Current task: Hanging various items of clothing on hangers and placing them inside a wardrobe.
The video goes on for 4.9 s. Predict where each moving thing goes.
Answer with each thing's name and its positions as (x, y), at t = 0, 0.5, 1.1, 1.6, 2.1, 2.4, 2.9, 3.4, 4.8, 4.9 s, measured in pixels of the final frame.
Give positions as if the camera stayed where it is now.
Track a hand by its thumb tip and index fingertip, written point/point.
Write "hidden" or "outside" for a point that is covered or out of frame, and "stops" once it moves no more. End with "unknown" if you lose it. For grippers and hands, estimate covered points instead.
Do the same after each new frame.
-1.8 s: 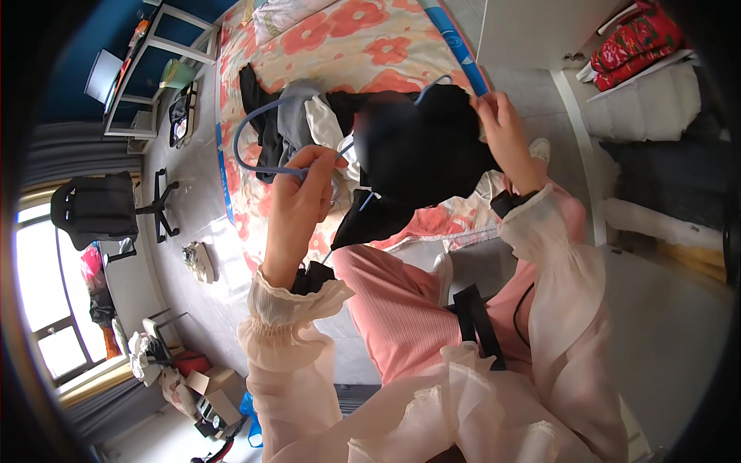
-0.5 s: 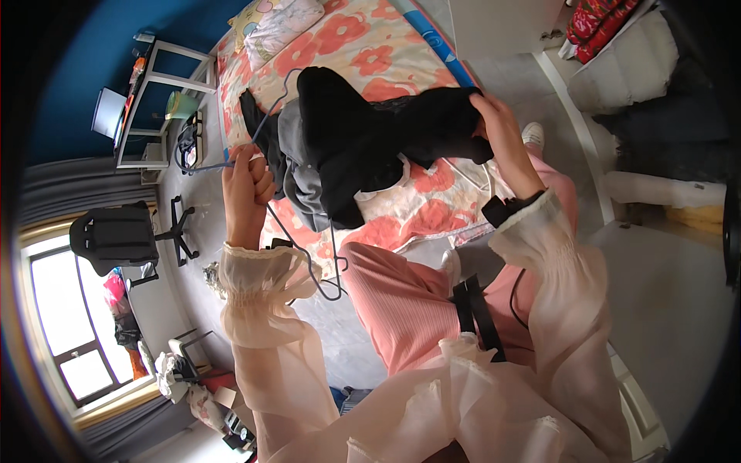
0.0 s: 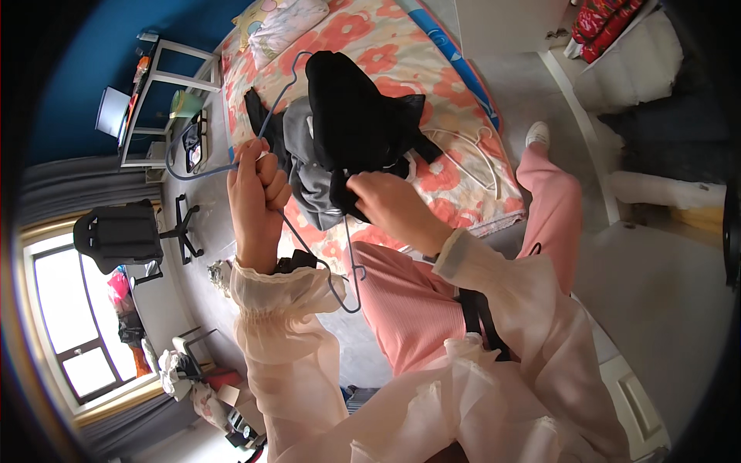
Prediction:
blue clothes hanger: (273, 176) (275, 185) (224, 201) (260, 185) (271, 177) (277, 155) (264, 134) (311, 108) (122, 186) (121, 189)
black trousers: (357, 125) (355, 134) (348, 136) (344, 130) (365, 127) (381, 166) (366, 166) (387, 149) (331, 219) (329, 220)
left hand: (257, 142)/(260, 151) (258, 157)/(264, 164) (199, 169)/(210, 172) (240, 153)/(251, 154) (255, 147)/(262, 161) (266, 127)/(277, 137) (259, 109)/(272, 116) (298, 101)/(312, 110) (98, 206)/(115, 203) (100, 199)/(118, 198)
right hand: (356, 202)/(352, 183) (357, 213)/(352, 196) (503, 86)/(501, 81) (369, 188)/(361, 186) (350, 196)/(347, 187) (346, 258)/(330, 250) (338, 221)/(348, 213) (418, 84)/(419, 84) (513, 122)/(505, 122) (515, 117)/(506, 117)

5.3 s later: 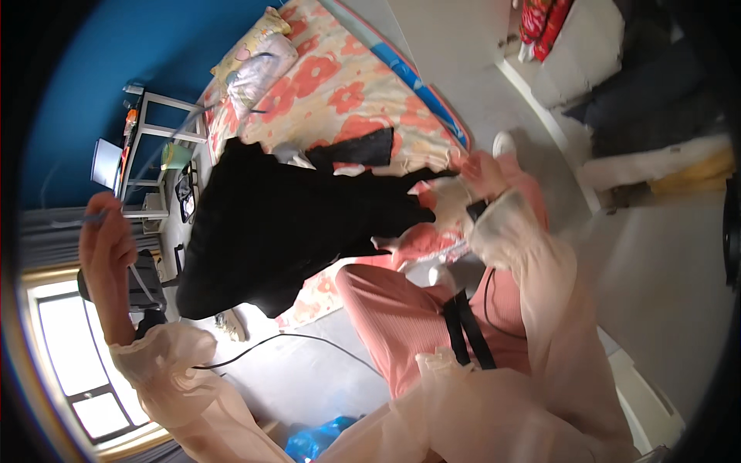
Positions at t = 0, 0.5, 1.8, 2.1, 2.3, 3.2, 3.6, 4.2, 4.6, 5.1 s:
blue clothes hanger: (119, 214) (314, 117) hidden hidden hidden hidden hidden hidden hidden hidden
black trousers: (289, 226) (369, 179) (652, 36) (660, 34) hidden (658, 59) (657, 47) (642, 98) (654, 83) (621, 94)
two-tone grey puffer jacket: (585, 58) (585, 58) (585, 58) (585, 58) (585, 58) (595, 32) (592, 27) (589, 29) (591, 30) (583, 48)
left hand: (119, 216)/(121, 207) (312, 139)/(317, 115) unknown
right hand: (463, 153)/(459, 156) (359, 134)/(353, 118) unknown

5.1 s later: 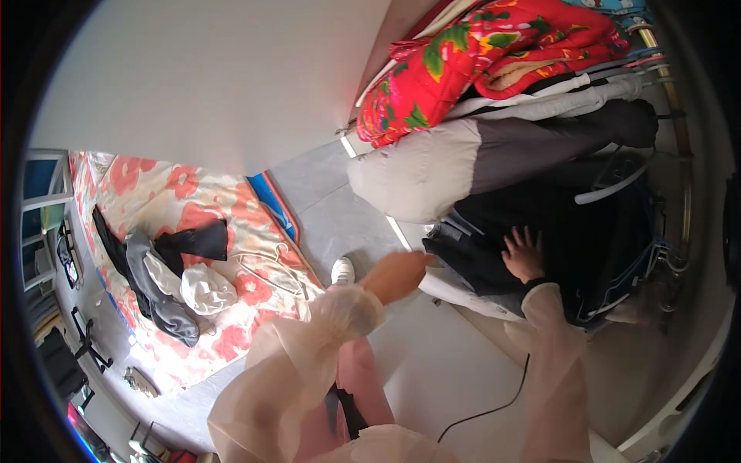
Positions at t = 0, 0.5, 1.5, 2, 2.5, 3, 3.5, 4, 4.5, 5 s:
white plastic hanger: (273, 272) (273, 272) (273, 272) (273, 272) (273, 272) (273, 272) (273, 272) (264, 268) (189, 357) (187, 373)
left hand: (415, 269)/(428, 263) (268, 371)/(272, 367) (293, 430)/(292, 424) (233, 399)/(232, 394) (199, 406)/(197, 402) (230, 401)/(226, 390) (243, 359)/(246, 352) (238, 360)/(237, 352) (198, 359)/(179, 351) (205, 374)/(199, 367)
right hand: (504, 251)/(507, 238) (318, 321)/(322, 319) (303, 357)/(309, 356) (297, 343)/(302, 339) (283, 364)/(286, 358) (259, 363)/(262, 361) (296, 297)/(301, 291) (289, 280)/(293, 282) (216, 352)/(212, 349) (196, 298)/(191, 293)

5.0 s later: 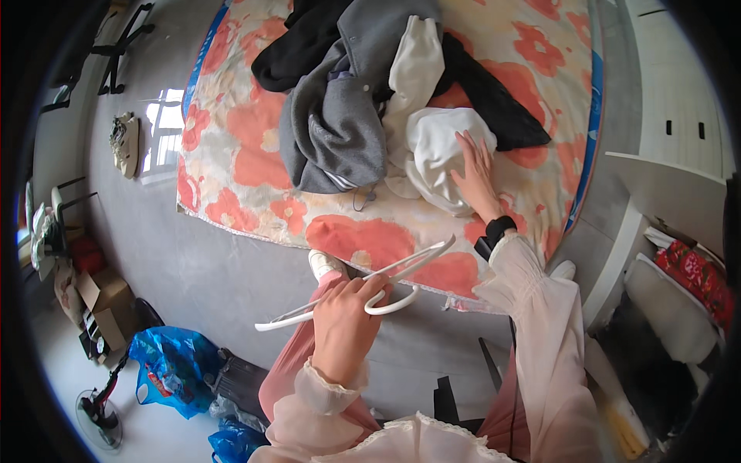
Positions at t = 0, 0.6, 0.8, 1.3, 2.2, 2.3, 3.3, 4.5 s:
white plastic hanger: (365, 287) (397, 260) (389, 255) (397, 258) (470, 291) (494, 324) hidden hidden
white sweatshirt: (446, 156) (448, 157) (446, 184) (442, 221) (494, 324) (499, 362) outside outside
left hand: (382, 307)/(382, 283) (388, 280)/(386, 274) (386, 279)/(383, 268) (385, 275)/(384, 267) (467, 340)/(468, 296) (485, 379)/(498, 332) unknown
right hand: (462, 161)/(465, 148) (471, 176)/(472, 166) (457, 249)/(457, 243) (470, 229)/(481, 216) (449, 424)/(447, 415) (453, 457)/(450, 447) (469, 449)/(488, 441) unknown

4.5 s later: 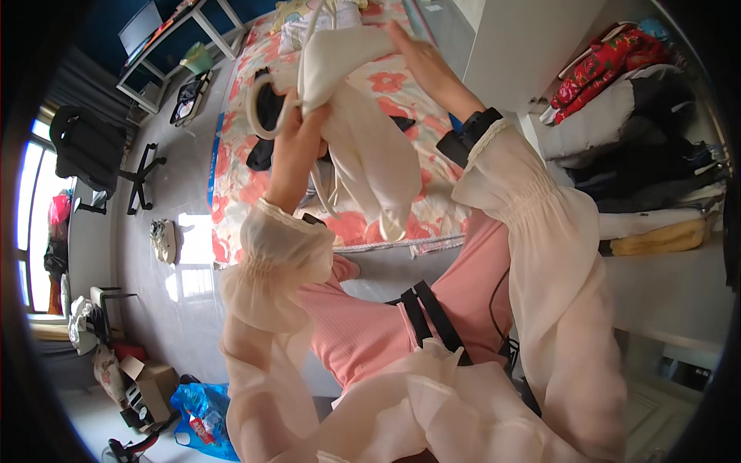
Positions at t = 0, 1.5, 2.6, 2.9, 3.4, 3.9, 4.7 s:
white plastic hanger: (299, 98) (239, 188) (244, 111) (253, 106) (321, 85) (348, 130) (334, 151)
white sweatshirt: (365, 133) (370, 153) (391, 147) (382, 154) (380, 154) (370, 159) (361, 164)
left hand: (325, 104)/(325, 96) (228, 180)/(227, 188) (214, 106)/(238, 88) (222, 107)/(240, 102) (276, 100)/(296, 114) (321, 136)/(326, 152) (308, 160)/(306, 166)
right hand: (393, 32)/(381, 55) (426, 84)/(419, 91) (412, 78)/(414, 85) (403, 91)/(409, 95) (395, 101)/(405, 104) (412, 91)/(418, 105) (440, 103)/(444, 108)

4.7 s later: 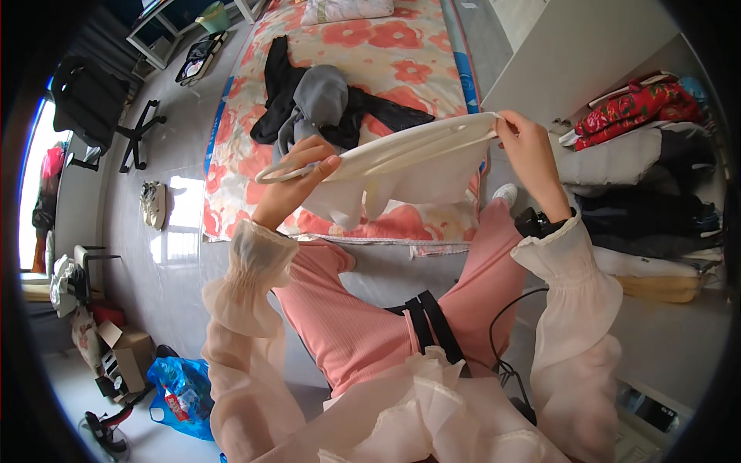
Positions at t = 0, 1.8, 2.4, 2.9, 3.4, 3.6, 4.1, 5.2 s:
white plastic hanger: (370, 153) (411, 103) (428, 98) (447, 120) (408, 109) (408, 95) (518, 154) (711, 201)
white sweatshirt: (399, 174) (413, 166) (403, 160) (389, 155) (376, 166) (395, 175) (494, 152) (658, 206)
left hand: (339, 159)/(334, 163) (329, 143)/(325, 118) (278, 166)/(273, 151) (286, 132)/(290, 135) (290, 149)/(283, 121) (343, 145)/(336, 137) (492, 208)/(490, 189) (347, 201)/(348, 193)
right hand: (496, 123)/(497, 128) (466, 118)/(465, 109) (481, 121)/(485, 115) (450, 126)/(456, 119) (415, 112)/(421, 111) (428, 81)/(439, 78) (489, 167)/(474, 164) (709, 200)/(701, 202)

